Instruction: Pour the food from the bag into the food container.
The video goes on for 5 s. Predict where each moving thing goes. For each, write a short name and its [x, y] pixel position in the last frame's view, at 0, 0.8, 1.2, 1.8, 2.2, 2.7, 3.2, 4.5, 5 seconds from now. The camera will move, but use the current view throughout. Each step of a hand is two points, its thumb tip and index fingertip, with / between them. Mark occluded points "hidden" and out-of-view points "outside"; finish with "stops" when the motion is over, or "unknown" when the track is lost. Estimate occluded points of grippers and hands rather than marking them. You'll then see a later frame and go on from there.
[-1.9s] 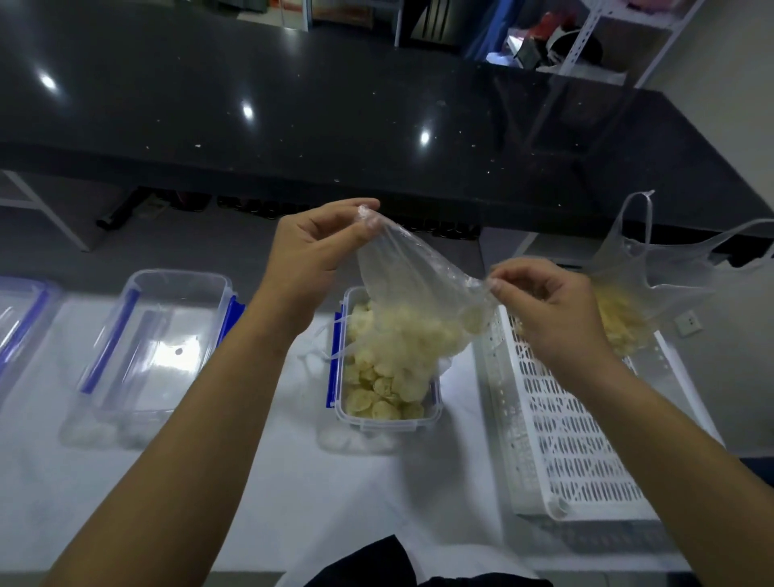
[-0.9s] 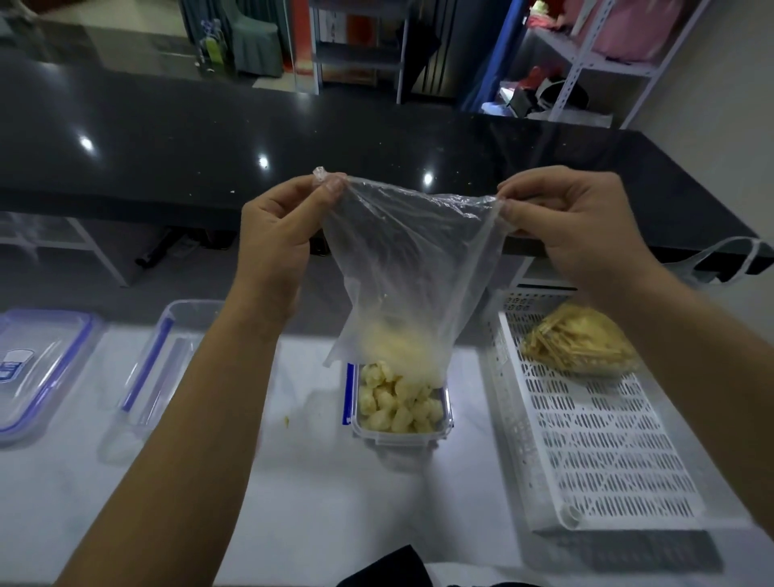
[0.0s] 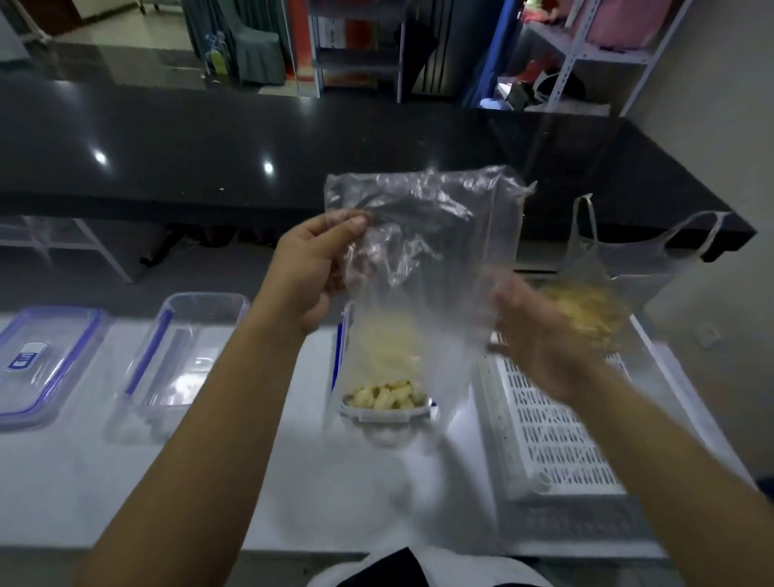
clear plastic bag: [423, 278] [612, 411] [591, 436] [583, 437] [584, 431] stops
clear plastic bag: [599, 290] [599, 290] [599, 290] [599, 290] [599, 290] [599, 290] [576, 303] [645, 306] [631, 379]
pile of yellow food sticks: [584, 312] [584, 312] [584, 312] [584, 312] [584, 312] [584, 312] [584, 312] [653, 321] [630, 406]
left hand: [365, 230]/[369, 224] [584, 406]/[529, 325] [602, 445]/[575, 397] [602, 453]/[562, 409] [603, 452]/[563, 410] [578, 312]/[567, 289] [614, 209]/[595, 162] outside outside/[656, 64]
right hand: [487, 291]/[468, 282] [692, 416]/[717, 370] [635, 444]/[609, 403] [619, 444]/[598, 416] [621, 444]/[602, 414] [695, 331]/[690, 315] [697, 237]/[696, 240] [766, 380]/[706, 369] [749, 440]/[670, 398]

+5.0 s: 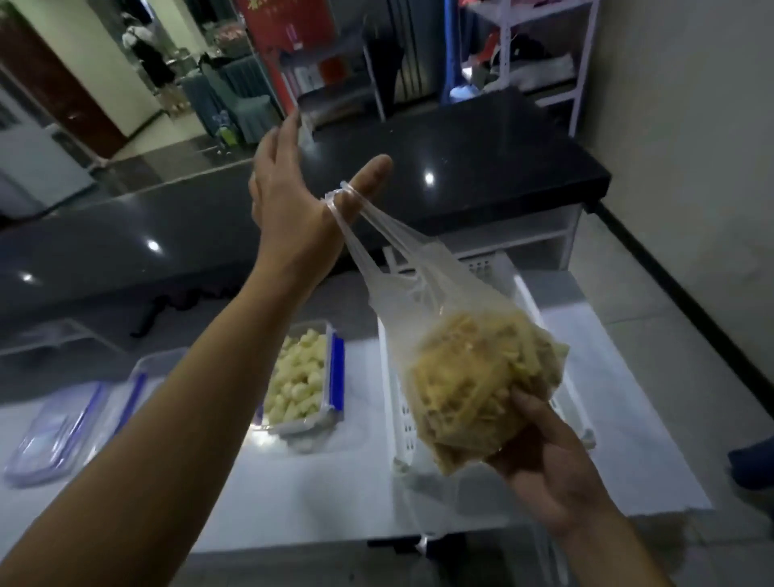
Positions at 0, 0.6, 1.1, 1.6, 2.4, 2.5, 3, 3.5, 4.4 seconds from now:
clear plastic bag: [466, 357] [312, 464] [210, 471] [224, 392] [229, 366] [225, 363] [210, 361] [192, 372] [158, 375]
pile of yellow food sticks: [481, 381] [341, 481] [240, 480] [254, 394] [264, 362] [256, 360] [242, 358] [220, 377] [178, 393]
left hand: [378, 160]/[295, 114] [84, 370]/[15, 326] outside [92, 360]/[78, 344] [131, 373]/[136, 363] [127, 375]/[139, 363] [127, 383]/[139, 360] [116, 387]/[136, 385] [71, 323]/[78, 322]
right hand: [510, 399]/[485, 370] [302, 521]/[312, 475] [151, 533]/[192, 485] [154, 407]/[192, 376] [152, 368]/[154, 338] [145, 366]/[143, 337] [116, 359]/[121, 331] [114, 354]/[107, 339] [100, 380]/[109, 373]

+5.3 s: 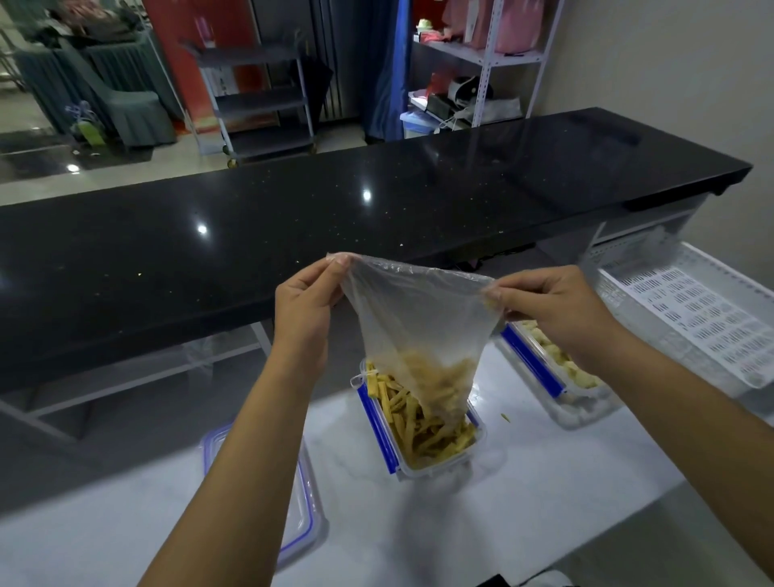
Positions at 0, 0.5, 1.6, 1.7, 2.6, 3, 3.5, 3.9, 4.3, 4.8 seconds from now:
clear plastic bag: [421, 333] [423, 332] [415, 269] [415, 265] [419, 316] [484, 320] [606, 379] [729, 324] [694, 328] [670, 308]
left hand: [342, 259]/[356, 256] [355, 268]/[361, 261] [359, 247]/[368, 247] [355, 244]/[364, 241] [348, 324]/[356, 316] [413, 346]/[419, 327] [599, 334]/[606, 320] [710, 293]/[716, 281] [710, 331]/[678, 306] [619, 347]/[566, 319]
right hand: [489, 292]/[481, 290] [489, 288]/[488, 285] [502, 219]/[501, 217] [508, 212]/[506, 209] [507, 256]/[506, 251] [618, 300]/[653, 245] [691, 396]/[746, 359] outside [734, 309]/[726, 288] [652, 337]/[620, 302]

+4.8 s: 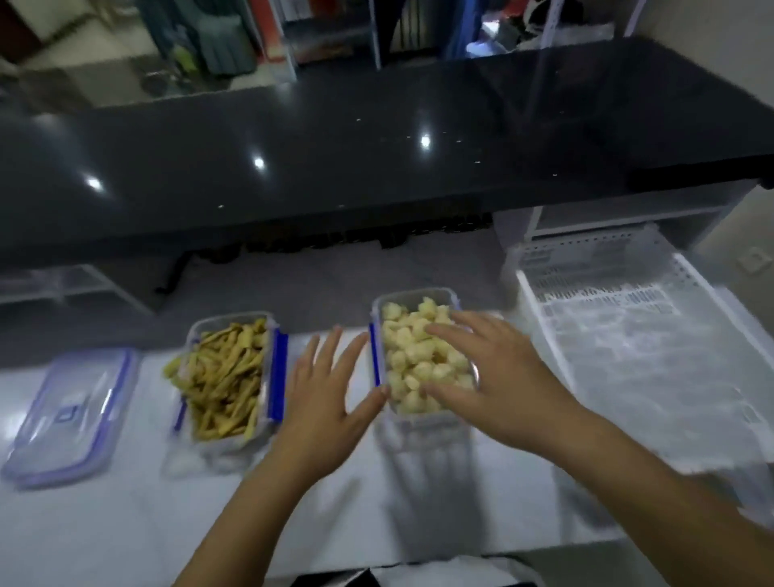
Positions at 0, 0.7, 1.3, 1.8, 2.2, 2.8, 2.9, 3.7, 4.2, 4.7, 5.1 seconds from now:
clear food container with blue clips: [227, 381] [227, 381] [227, 381] [227, 381] [230, 381] [227, 446] [226, 410] [221, 404] [206, 419] [214, 414] [214, 414]
pile of yellow food sticks: [224, 378] [224, 378] [224, 378] [224, 378] [223, 381] [221, 445] [220, 408] [215, 403] [200, 418] [209, 411] [209, 411]
yellow food stick: [173, 367] [173, 367] [188, 355] hidden hidden hidden hidden hidden hidden hidden hidden
yellow food stick: [321, 411] [326, 410] [293, 390] hidden hidden hidden hidden hidden hidden hidden hidden
yellow food stick: hidden hidden hidden hidden hidden hidden hidden [264, 518] [269, 509] [225, 415] hidden
left hand: [395, 380]/[373, 329] [137, 443]/[130, 408] [180, 369]/[192, 347] [172, 385]/[171, 350] [178, 414]/[177, 377] [154, 464]/[170, 434] [153, 435]/[170, 403] [148, 432]/[166, 399] [184, 459]/[158, 395] [220, 428]/[226, 380] [164, 448]/[171, 396]
right hand: [431, 379]/[431, 323] [324, 411]/[323, 412] [283, 393]/[272, 392] [244, 423]/[254, 402] [226, 433]/[228, 405] [244, 433]/[226, 420] [244, 407]/[229, 387] [249, 399]/[234, 378] [267, 525]/[289, 490] [252, 415]/[254, 405] [187, 446]/[218, 390]

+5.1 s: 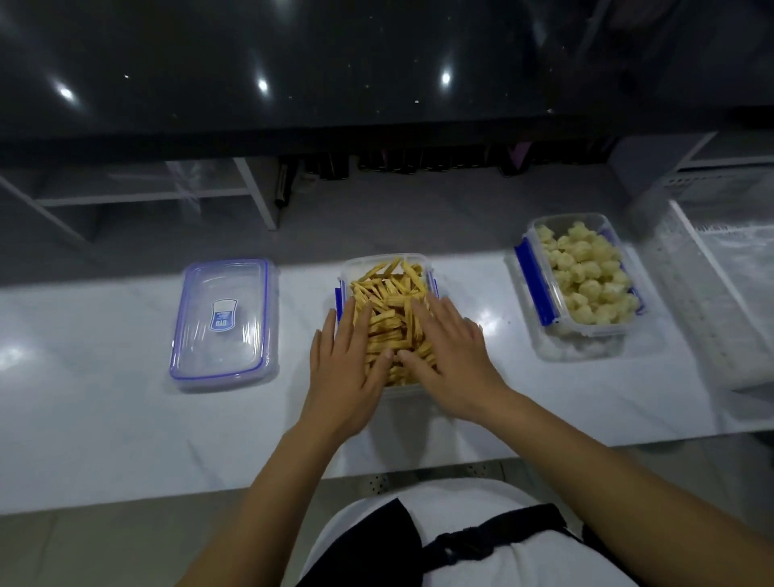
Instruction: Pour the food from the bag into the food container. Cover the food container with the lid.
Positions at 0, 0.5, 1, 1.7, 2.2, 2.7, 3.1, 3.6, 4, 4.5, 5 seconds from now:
clear plastic bag: hidden hidden [537, 513] [537, 513] [537, 513] [555, 525] outside outside outside outside [755, 261]
left hand: [386, 346]/[366, 301] [428, 374]/[409, 313] outside/[625, 506] outside/[578, 573] [534, 543]/[537, 519] [530, 539]/[535, 512] outside/[682, 579] outside outside outside/[764, 247] outside/[732, 264]
right hand: [400, 346]/[412, 297] [446, 376]/[460, 318] outside outside [557, 569]/[568, 557] [556, 560]/[575, 553] outside outside outside outside outside

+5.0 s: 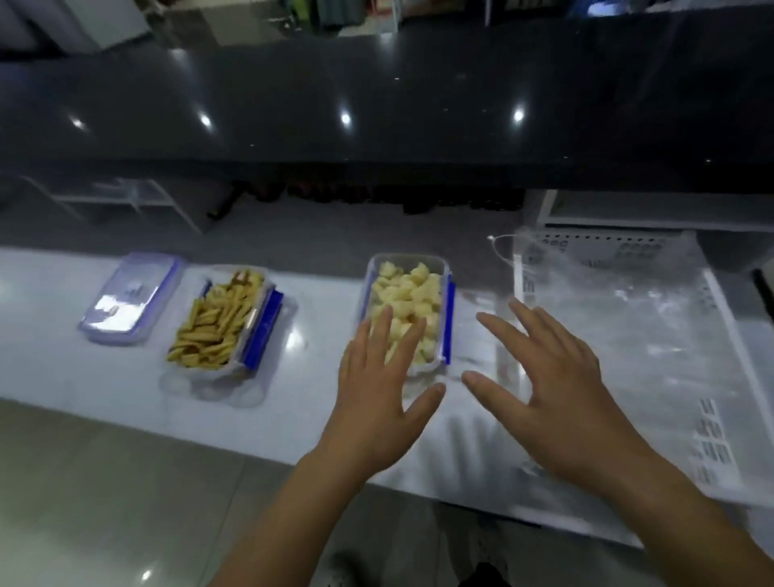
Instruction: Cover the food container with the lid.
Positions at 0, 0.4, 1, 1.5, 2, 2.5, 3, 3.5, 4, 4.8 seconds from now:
clear lid with blue rim: [131, 297] [131, 297] [131, 297] [131, 290] [119, 278] [111, 274] [147, 295] [212, 318] [214, 316] [219, 309]
left hand: [442, 382]/[418, 314] [168, 484]/[139, 430] [114, 374]/[85, 339] [153, 320]/[125, 283] [129, 312]/[115, 270] [116, 317]/[106, 263] [152, 342]/[142, 282] [182, 343]/[192, 311] [178, 327]/[186, 297] [182, 311]/[195, 297]
right hand: [474, 371]/[476, 306] [207, 487]/[242, 418] [124, 380]/[164, 333] [172, 311]/[201, 279] [162, 333]/[195, 297] [174, 326]/[215, 294] [156, 312]/[184, 284] [226, 321]/[248, 292] [228, 326]/[239, 303] [247, 309]/[234, 298]

